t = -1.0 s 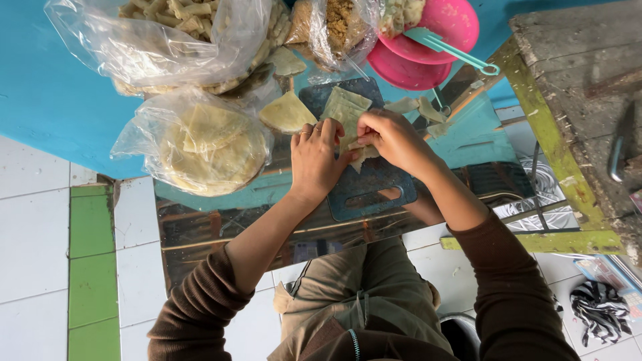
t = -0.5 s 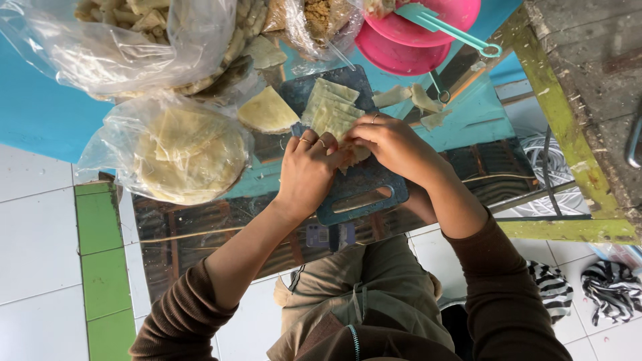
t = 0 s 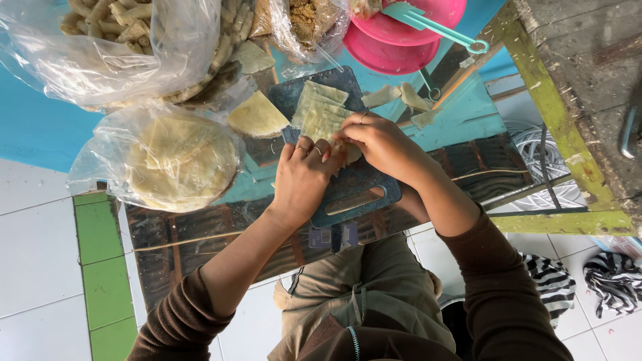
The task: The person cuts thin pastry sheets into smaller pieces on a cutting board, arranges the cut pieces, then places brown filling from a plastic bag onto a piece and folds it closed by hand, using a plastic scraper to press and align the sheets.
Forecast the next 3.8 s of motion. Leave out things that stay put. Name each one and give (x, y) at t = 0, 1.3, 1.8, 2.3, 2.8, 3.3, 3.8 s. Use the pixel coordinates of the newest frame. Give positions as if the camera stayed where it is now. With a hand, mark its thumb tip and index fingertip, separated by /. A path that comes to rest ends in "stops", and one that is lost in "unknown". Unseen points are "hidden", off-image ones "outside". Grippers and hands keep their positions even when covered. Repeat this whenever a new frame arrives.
small filled pastry roll: (339, 149) (340, 144) (346, 102) (334, 118) (334, 136) (330, 128) (327, 126)
left hand: (329, 167)/(342, 156) (330, 170)/(336, 159) (327, 169)/(339, 154) (336, 147)/(316, 120) (337, 144)/(332, 131) (334, 143)/(321, 124) (329, 134)/(321, 124)
right hand: (357, 142)/(338, 136) (349, 142)/(331, 132) (356, 109)/(351, 95) (354, 117)/(350, 109) (350, 124)/(344, 126) (347, 133)/(339, 117) (342, 133)/(332, 118)

